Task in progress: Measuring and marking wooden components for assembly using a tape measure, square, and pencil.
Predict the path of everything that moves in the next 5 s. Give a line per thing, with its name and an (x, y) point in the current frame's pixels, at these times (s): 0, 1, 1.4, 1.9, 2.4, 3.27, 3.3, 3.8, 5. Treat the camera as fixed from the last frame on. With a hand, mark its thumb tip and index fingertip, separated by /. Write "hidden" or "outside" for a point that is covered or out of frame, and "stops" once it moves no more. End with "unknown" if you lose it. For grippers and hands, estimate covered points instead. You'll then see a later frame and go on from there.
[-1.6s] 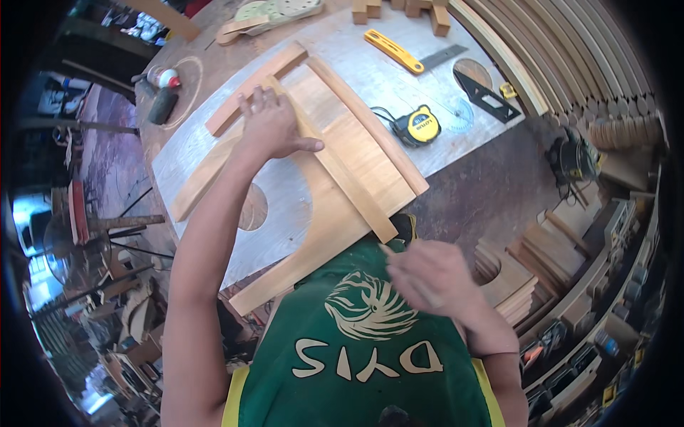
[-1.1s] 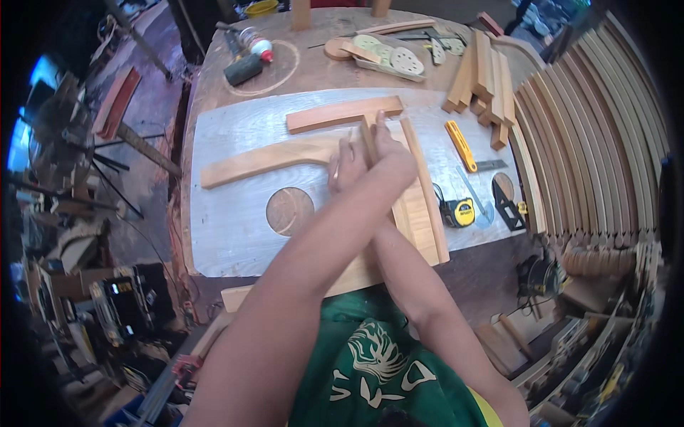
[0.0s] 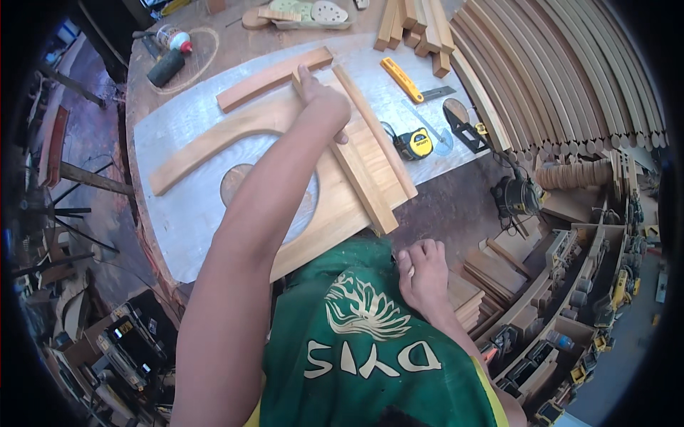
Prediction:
long pale wooden strip: (348, 160) (314, 165) (313, 166) stops
wooden pencil: (408, 272) (378, 239) (374, 251) stops
left hand: (337, 143)/(325, 110) (285, 115)/(264, 79) (281, 107)/(274, 84) (272, 101)/(266, 81) (267, 99)/(262, 79) (271, 102)/(263, 83) (271, 102)/(263, 83) (271, 102)/(263, 83) (275, 115)/(263, 89)
right hand: (399, 254)/(405, 243) (355, 235)/(357, 230) (350, 241)/(354, 233) (350, 239)/(354, 225) stops

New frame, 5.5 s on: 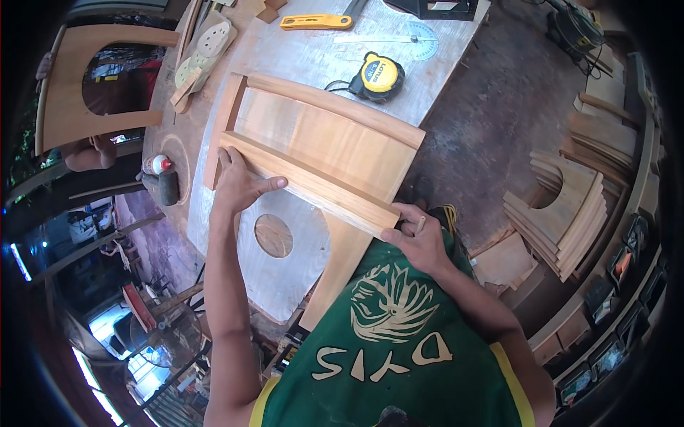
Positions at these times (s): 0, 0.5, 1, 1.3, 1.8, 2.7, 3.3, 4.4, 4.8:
wooden pencil: (419, 225) (420, 226) (421, 226) (421, 226) (421, 225) (420, 226) (420, 225) (418, 225) (367, 241)
right hand: (383, 232)/(389, 208) (384, 234)/(389, 210) (384, 231)/(387, 206) (385, 232)/(388, 207) (385, 232)/(389, 207) (384, 231)/(389, 207) (383, 230)/(386, 207) (382, 233)/(387, 208) (427, 231)/(431, 214)

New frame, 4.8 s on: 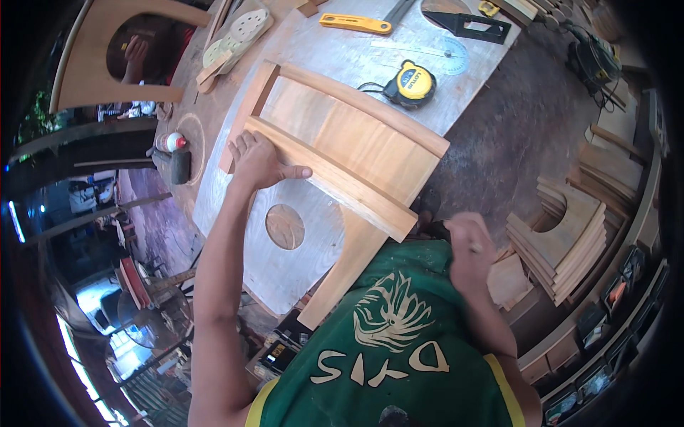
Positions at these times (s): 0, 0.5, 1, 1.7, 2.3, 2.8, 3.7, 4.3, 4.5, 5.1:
long pale wooden strip: (330, 178) (346, 162) (322, 154) (345, 163) (348, 158) (350, 156) (349, 155) (368, 123) (390, 86) (392, 49)
wooden pencil: (380, 241) (309, 252) (272, 140) hidden hidden (337, 205) (442, 236) (500, 217) (524, 192) (530, 151)
left hand: (309, 181)/(255, 136) (326, 168)/(292, 141) (315, 158)/(299, 128) (330, 161)/(299, 126) (325, 161)/(288, 126) (326, 162)/(290, 126) (325, 164)/(287, 128) (329, 240)/(313, 234) (368, 268)/(349, 266) (408, 262)/(380, 265)
right hand: (442, 237)/(447, 221) (303, 274)/(301, 248) (272, 160)/(270, 144) (318, 251)/(312, 232) (308, 204)/(311, 195) (335, 233)/(334, 218) (422, 242)/(438, 223) (467, 166)/(458, 179) (487, 151)/(480, 159) (491, 104)/(488, 110)

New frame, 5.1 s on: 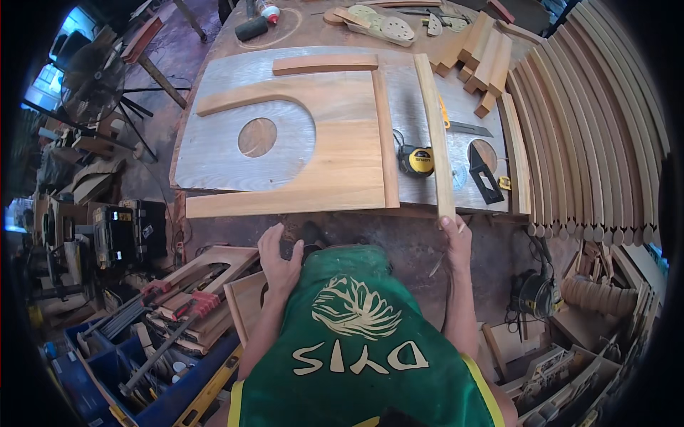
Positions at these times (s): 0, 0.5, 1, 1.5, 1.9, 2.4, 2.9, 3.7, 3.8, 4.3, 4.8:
wooden panel with arched cutout: (331, 142) (330, 140) (316, 133) (307, 54) (312, 44) stops
wooden pencil: (437, 265) (449, 255) (459, 246) (468, 237) (471, 241) (457, 242) (430, 254) (426, 230) (425, 228) (426, 226) (420, 233)
left hand: (298, 244)/(282, 226) (295, 224)/(288, 191) (269, 201)/(275, 163) (213, 63)/(228, 49) (217, 38)/(228, 33) (224, 29)/(240, 21) stops
right hand: (445, 217)/(438, 221) (457, 205)/(464, 206) (451, 207)/(480, 206) (453, 227)/(471, 227) (464, 229)/(471, 227) (447, 227)/(454, 224) (418, 241)/(429, 237) (410, 217)/(422, 213) stops

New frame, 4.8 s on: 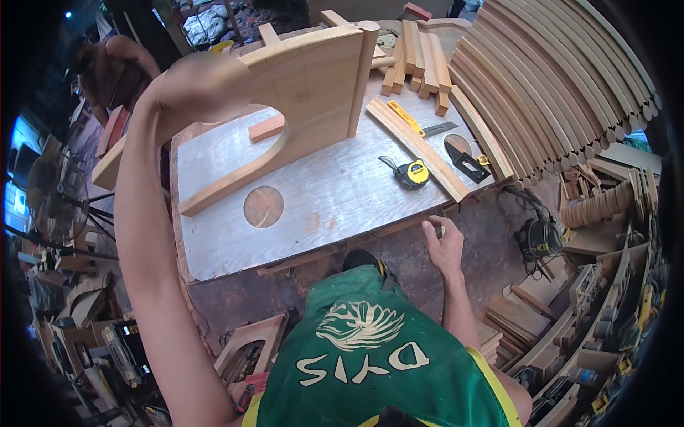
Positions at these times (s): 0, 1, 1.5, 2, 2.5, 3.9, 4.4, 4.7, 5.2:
wooden panel with arched cutout: (300, 101) (312, 110) (331, 173) (335, 190) (307, 148) (306, 116) (292, 91) (289, 87) (294, 85)
wooden pencil: (441, 231) (450, 230) hidden hidden hidden (304, 54) (326, 72) (323, 72) (329, 74)
black measuring square: (467, 164) (467, 164) (467, 164) (467, 164) (466, 162) (245, 82) (218, 69) (220, 101) (244, 85)
left hand: (216, 99)/(225, 89) (221, 117)/(226, 104) (268, 242)/(266, 198) (278, 262)/(276, 213) (245, 213)/(248, 166) (244, 111)/(221, 59) (190, 95)/(184, 74) (199, 130)/(194, 107) (236, 119)/(244, 75)
right hand: (426, 223)/(432, 218) (435, 224)/(442, 217) (460, 191)/(469, 185) (476, 170)/(479, 157) (469, 165)/(471, 159) (266, 60)/(269, 77) (313, 85)/(304, 65) (308, 80)/(299, 61) (313, 82)/(305, 62)

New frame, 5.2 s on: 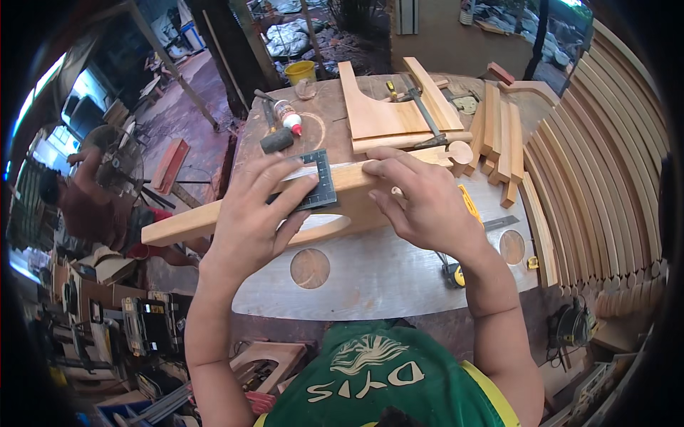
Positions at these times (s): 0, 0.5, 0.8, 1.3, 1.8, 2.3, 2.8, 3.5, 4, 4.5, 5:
wooden panel with arched cutout: (358, 197) (360, 187) (363, 186) stops
wooden pencil: (397, 192) (462, 167) (413, 126) (389, 124) (390, 117) (387, 115) (387, 114) (390, 113) (388, 118) (397, 142) (381, 124)
black measuring square: (305, 183) (296, 173) (294, 168) stops
left hand: (293, 214)/(306, 176) (296, 200)/(308, 169) (296, 193)/(308, 164) (296, 196)/(307, 168) (293, 192)/(304, 169) (295, 188)/(304, 165) (293, 185)/(302, 163) (294, 185)/(303, 162) (292, 186)/(302, 158) (292, 184)/(303, 161) (292, 191)/(303, 169)
right hand: (378, 197)/(373, 172) (531, 89)/(449, 113) (481, 62)/(419, 86) (469, 64)/(399, 106) (451, 66)/(392, 109) (439, 63)/(388, 107) (433, 59)/(387, 105) (407, 67)/(383, 108) (389, 78)/(379, 117) (401, 88)/(393, 132) (375, 69)/(379, 115)

